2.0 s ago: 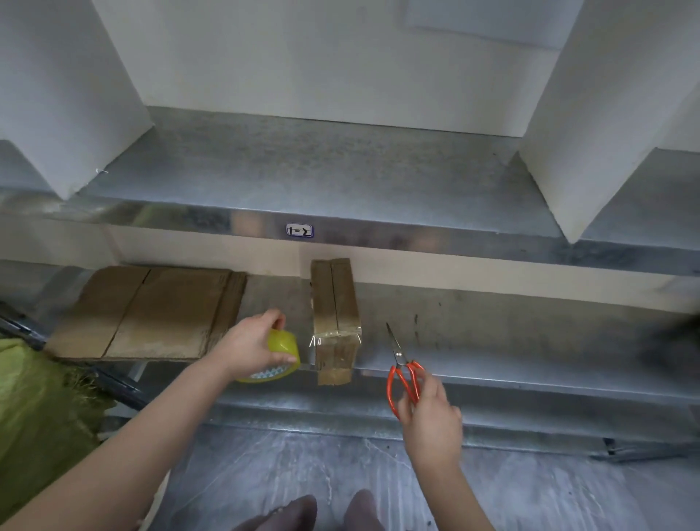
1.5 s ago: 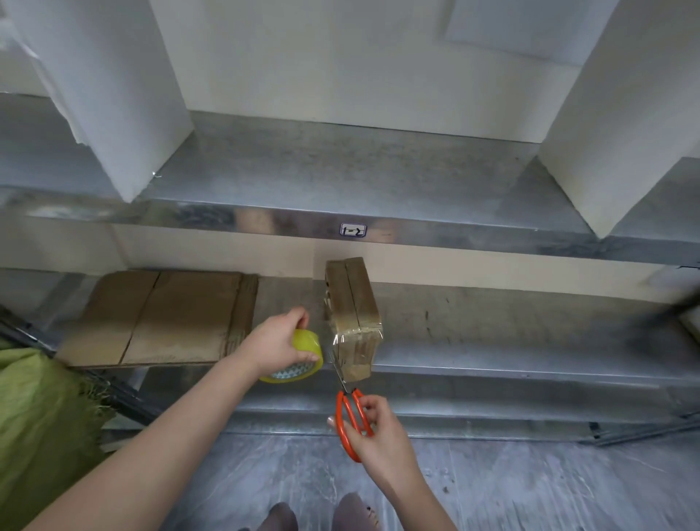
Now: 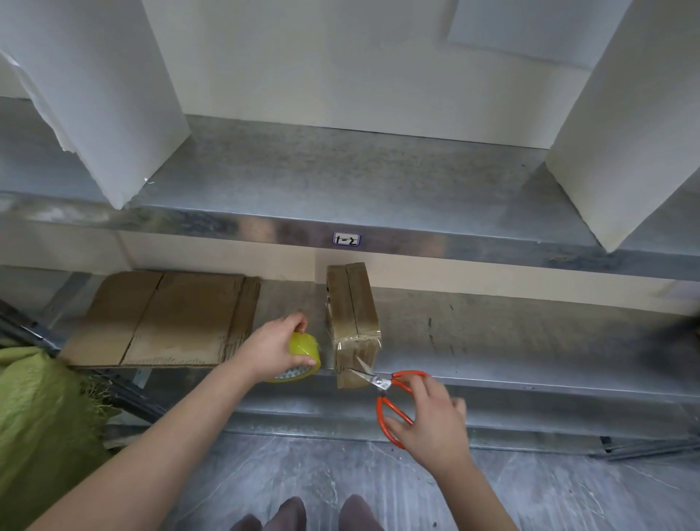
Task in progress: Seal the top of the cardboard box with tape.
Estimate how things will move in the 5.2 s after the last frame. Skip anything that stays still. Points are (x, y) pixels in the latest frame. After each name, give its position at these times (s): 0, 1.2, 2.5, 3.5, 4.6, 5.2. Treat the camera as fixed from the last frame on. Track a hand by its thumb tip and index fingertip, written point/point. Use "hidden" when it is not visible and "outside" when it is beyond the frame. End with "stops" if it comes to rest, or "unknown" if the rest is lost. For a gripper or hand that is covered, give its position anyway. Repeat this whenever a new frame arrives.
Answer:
yellow tape roll: (297, 358) (308, 364) (285, 352) (276, 360) (233, 330) (244, 331)
red-handled scissors: (390, 394) (434, 357) stops
left hand: (316, 361)/(301, 332) (323, 371)/(307, 342) (301, 362)/(286, 334) (294, 375)/(289, 340) (250, 365)/(254, 327) (250, 379)/(263, 340)
right hand: (383, 410)/(395, 382) (373, 370)/(370, 337) (368, 360)/(367, 324) (281, 365)/(291, 366) (286, 350)/(282, 353) (293, 350)/(305, 351)

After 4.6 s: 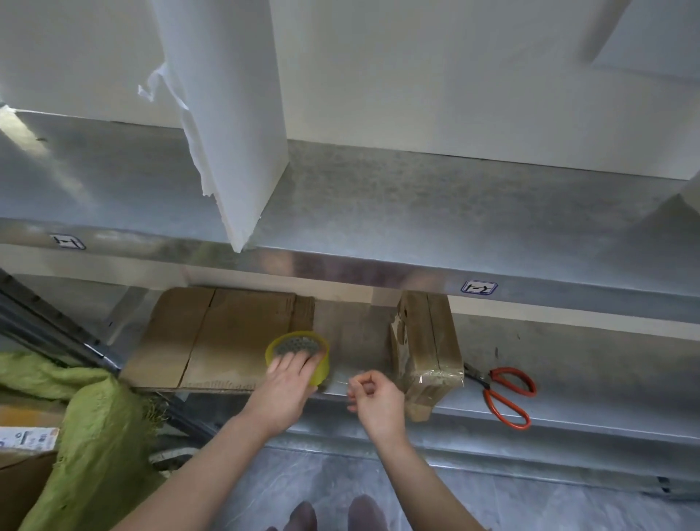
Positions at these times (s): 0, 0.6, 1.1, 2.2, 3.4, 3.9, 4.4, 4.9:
narrow taped cardboard box: (428, 353) (428, 353) (428, 353) (435, 354) (429, 353) (427, 352) (441, 354) (448, 341)
left hand: (314, 395)/(319, 355) (311, 409)/(324, 367) (367, 400)/(366, 355) (432, 378)/(428, 362) (421, 365)/(426, 349) (428, 358)/(416, 325) (456, 360)/(422, 322) (450, 373)/(431, 333)
right hand: (354, 383)/(352, 386) (356, 380)/(367, 380) (382, 416)/(377, 402) (448, 382)/(458, 369) (441, 368)/(453, 361) (441, 359)/(461, 335) (452, 394)/(463, 351) (454, 401)/(455, 363)

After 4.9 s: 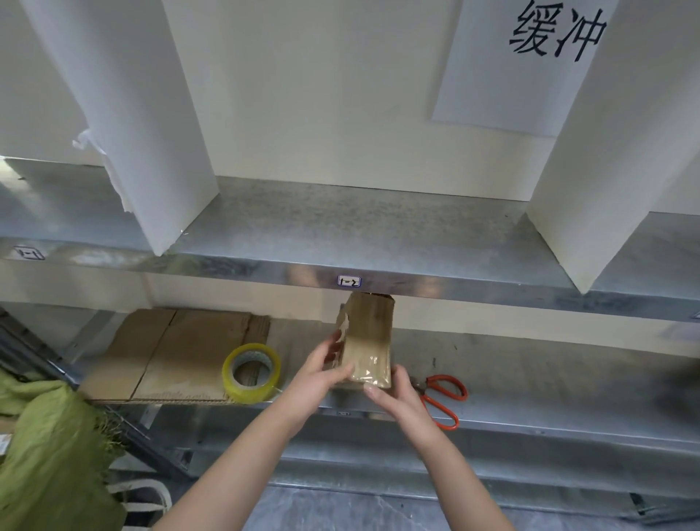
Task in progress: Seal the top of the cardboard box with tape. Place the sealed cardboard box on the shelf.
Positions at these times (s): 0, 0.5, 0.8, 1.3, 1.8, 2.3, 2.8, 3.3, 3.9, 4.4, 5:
narrow taped cardboard box: (365, 342) (360, 353) (363, 358) (369, 356) (490, 396) (690, 459) outside outside stops
left hand: (357, 365)/(346, 333) (356, 377)/(345, 350) (348, 401)/(344, 364) (312, 388)/(320, 356) (418, 435)/(421, 398) (688, 512)/(677, 448) outside outside outside outside (573, 497)/(540, 440)
right hand: (358, 387)/(373, 361) (357, 388)/(379, 346) (342, 404)/(379, 360) (350, 400)/(369, 374) (475, 460)/(491, 425) outside outside outside outside outside (628, 496)/(590, 430)

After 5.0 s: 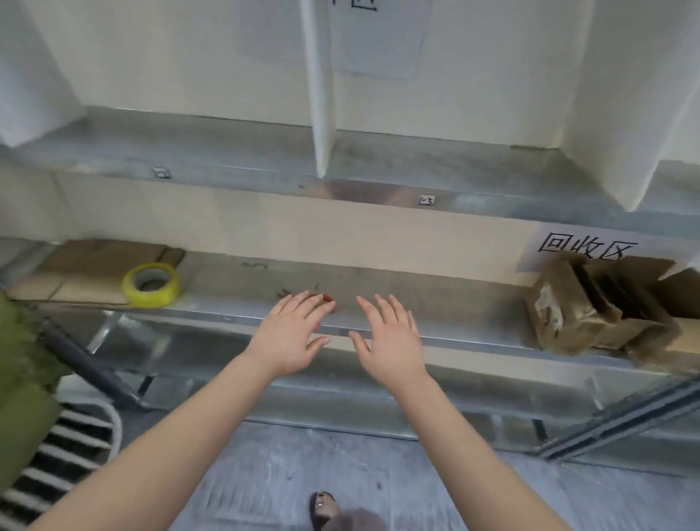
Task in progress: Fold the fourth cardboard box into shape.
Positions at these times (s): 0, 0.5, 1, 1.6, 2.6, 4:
wider foldable cardboard box: (90, 273) (90, 273) (90, 273) (90, 273) (69, 269) (215, 277)
left hand: (327, 338)/(327, 309) (98, 299)/(106, 276) (28, 278)/(41, 260) (35, 280)/(43, 262) (14, 263)/(19, 238) (171, 282)/(163, 246)
right hand: (353, 329)/(359, 299) (122, 298)/(139, 275) (84, 294)/(104, 283) (83, 288)/(104, 275) (96, 274)/(125, 261) (240, 297)/(264, 274)

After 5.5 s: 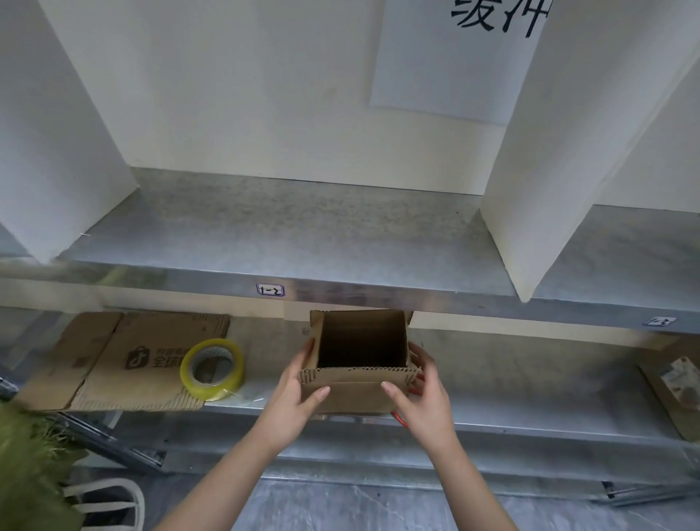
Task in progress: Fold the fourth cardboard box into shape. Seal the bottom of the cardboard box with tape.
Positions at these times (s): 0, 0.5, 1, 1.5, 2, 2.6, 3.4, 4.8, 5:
wider foldable cardboard box: (360, 362) (349, 363) (334, 368) (338, 383) (356, 377) (345, 371) (351, 365) stops
left hand: (331, 385)/(310, 337) (318, 379)/(314, 343) (302, 358)/(291, 314) (314, 409)/(312, 350) (333, 394)/(331, 339) (321, 362)/(321, 338) (259, 387)/(256, 361) (198, 373)/(221, 352) (210, 379)/(229, 345)
right hand: (382, 381)/(408, 344) (372, 381)/(384, 353) (363, 363)/(385, 315) (376, 382)/(383, 346) (394, 369)/(396, 339) (376, 357)/(378, 333) (304, 376)/(295, 348) (269, 374)/(267, 370) (269, 370)/(273, 364)

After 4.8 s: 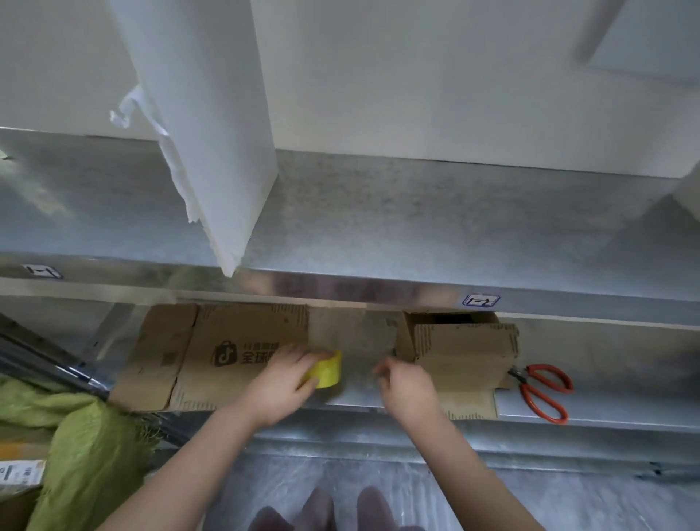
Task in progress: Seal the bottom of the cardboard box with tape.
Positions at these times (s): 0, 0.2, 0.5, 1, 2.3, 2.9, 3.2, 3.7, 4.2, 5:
yellow tape roll: (322, 370) (337, 369) (378, 367) (412, 380) (425, 375) (431, 374) (435, 368) (435, 363) (439, 366) (433, 349)
left hand: (320, 376)/(330, 350) (342, 385)/(351, 346) (376, 385)/(385, 343) (391, 408)/(400, 365) (408, 402)/(429, 361) (413, 403)/(434, 359) (415, 397)/(436, 354) (416, 392)/(436, 347) (422, 394)/(444, 350) (424, 371)/(426, 327)
right hand: (382, 374)/(375, 368) (392, 372)/(391, 364) (409, 397)/(401, 349) (441, 366)/(434, 340) (444, 356)/(439, 350) (447, 356)/(448, 359) (451, 354)/(445, 344) (450, 347)/(447, 343) (455, 336)/(455, 343) (452, 341)/(467, 329)

